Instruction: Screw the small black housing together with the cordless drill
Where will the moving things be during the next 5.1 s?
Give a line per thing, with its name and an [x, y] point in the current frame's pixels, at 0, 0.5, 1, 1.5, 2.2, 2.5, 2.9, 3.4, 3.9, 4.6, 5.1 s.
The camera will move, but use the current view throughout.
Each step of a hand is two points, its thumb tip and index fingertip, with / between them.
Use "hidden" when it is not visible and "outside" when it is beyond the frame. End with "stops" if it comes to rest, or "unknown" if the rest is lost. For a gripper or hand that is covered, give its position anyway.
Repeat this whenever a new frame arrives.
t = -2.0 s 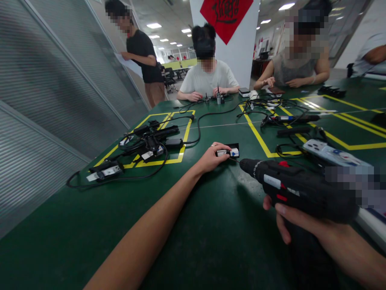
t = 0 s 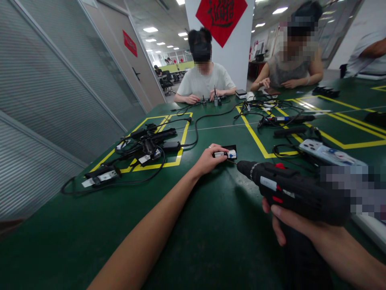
right hand: [269, 204]/[263, 188] [270, 204]/[267, 202] [269, 205]/[266, 203] [271, 203]/[264, 196] [269, 204]/[266, 201] [270, 203]/[265, 192] [271, 202]/[266, 188] [271, 204]/[268, 205] [271, 203]/[269, 208] [269, 204]/[265, 197] [267, 206]/[269, 217]

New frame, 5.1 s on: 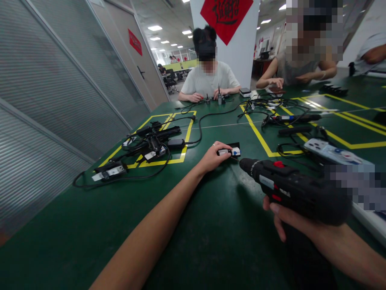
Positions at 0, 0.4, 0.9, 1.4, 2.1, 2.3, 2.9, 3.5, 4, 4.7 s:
black cordless drill: [299, 192] [299, 191] [299, 192] [299, 191] [299, 191] [298, 191] [297, 193] [298, 192] [306, 193] [243, 200]
right hand: [271, 202]/[273, 213] [268, 202]/[270, 201] [269, 203]/[271, 207] [268, 202]/[271, 205] [270, 201]/[264, 187] [268, 201]/[265, 196] [265, 203]/[262, 198] [266, 203]/[261, 193] [271, 202]/[267, 186] [250, 221]/[250, 175]

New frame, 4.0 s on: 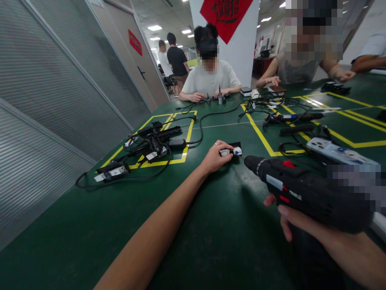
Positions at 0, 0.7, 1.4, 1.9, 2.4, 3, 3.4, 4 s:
black cordless drill: [310, 193] [245, 201] [258, 211] stops
small black cover piece: hidden hidden hidden hidden hidden hidden [119, 197] [128, 199]
left hand: [231, 156]/[234, 150] [232, 156]/[236, 149] [234, 163]/[236, 150] [233, 162]/[236, 153] [221, 167]/[223, 155] [147, 192]/[153, 183] [133, 198]/[139, 188] [218, 170]/[220, 153]
right hand: [274, 202]/[269, 186] [252, 222]/[252, 175] [236, 148]/[235, 140] [236, 154]/[237, 149] [237, 158]/[238, 152] stops

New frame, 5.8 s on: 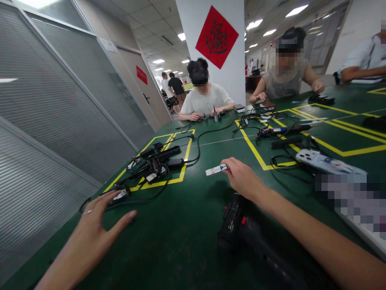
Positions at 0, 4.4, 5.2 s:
small black housing with white insert: [217, 169] [81, 242] [91, 235]
left hand: [130, 214]/[123, 192] [90, 242]/[73, 233] [104, 232]/[90, 218]
right hand: [223, 172]/[220, 166] [216, 190]/[219, 186] [216, 190]/[218, 186]

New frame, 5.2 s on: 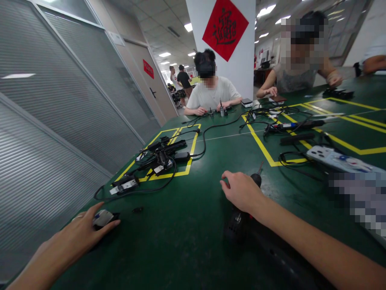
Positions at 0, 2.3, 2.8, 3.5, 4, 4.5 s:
small black housing with white insert: [104, 219] [94, 231] [94, 231] [98, 229] stops
left hand: [116, 217]/[104, 204] [85, 224]/[91, 221] [85, 223]/[89, 221] [96, 218]/[91, 219] [102, 213]/[96, 215] [98, 218]/[93, 220]

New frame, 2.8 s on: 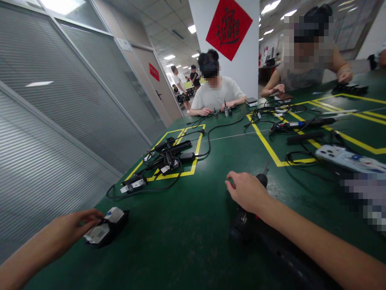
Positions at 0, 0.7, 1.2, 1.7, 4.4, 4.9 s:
left hand: [99, 219]/[102, 217] [109, 214]/[104, 215] [114, 210]/[109, 212] [111, 214]/[106, 217] unknown

